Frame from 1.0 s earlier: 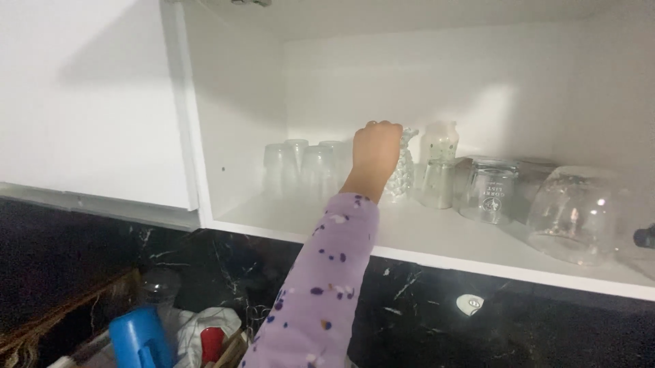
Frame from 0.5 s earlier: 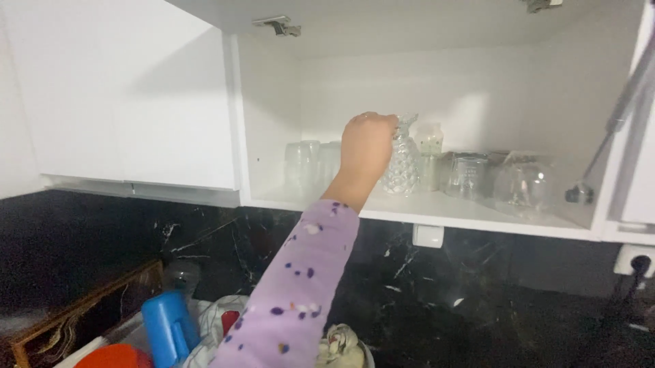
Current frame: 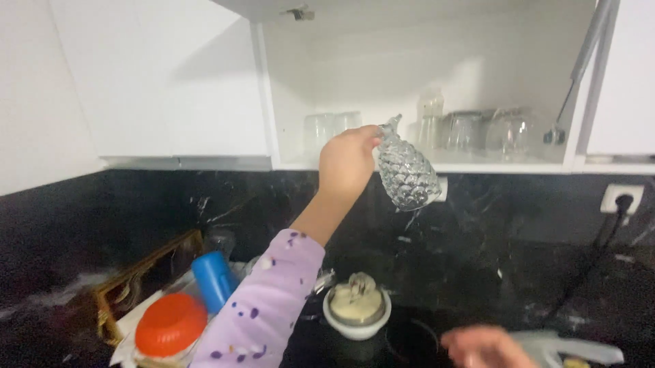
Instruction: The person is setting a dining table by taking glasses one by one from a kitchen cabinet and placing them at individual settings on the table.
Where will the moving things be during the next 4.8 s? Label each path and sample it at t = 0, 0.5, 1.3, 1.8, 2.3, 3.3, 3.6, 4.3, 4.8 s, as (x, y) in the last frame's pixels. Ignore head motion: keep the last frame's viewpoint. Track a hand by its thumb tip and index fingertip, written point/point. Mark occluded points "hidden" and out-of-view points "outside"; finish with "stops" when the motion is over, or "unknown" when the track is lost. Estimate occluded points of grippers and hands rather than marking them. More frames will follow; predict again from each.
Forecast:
textured clear glass goblet: (405, 172) (394, 257) outside outside hidden hidden hidden hidden hidden
left hand: (363, 144)/(379, 133) (345, 240)/(351, 236) outside outside unknown

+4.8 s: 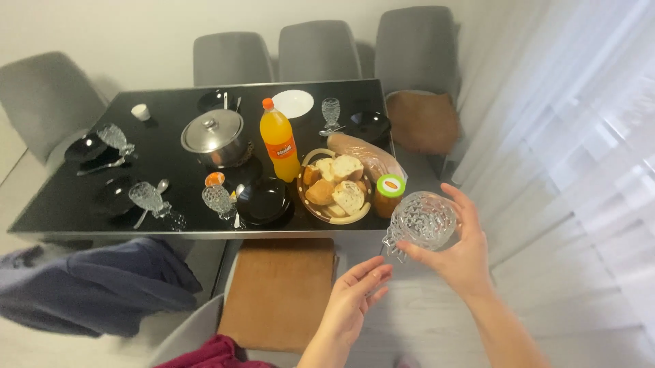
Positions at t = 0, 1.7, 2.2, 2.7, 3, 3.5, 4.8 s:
textured clear glass goblet: (421, 224) (291, 123) (288, 123) (286, 99) (291, 109) (291, 109) hidden
right hand: (400, 245)/(443, 186) (282, 126)/(292, 109) (279, 126)/(291, 108) (278, 91)/(279, 85) (270, 77)/(266, 70) (275, 125)/(268, 118) unknown

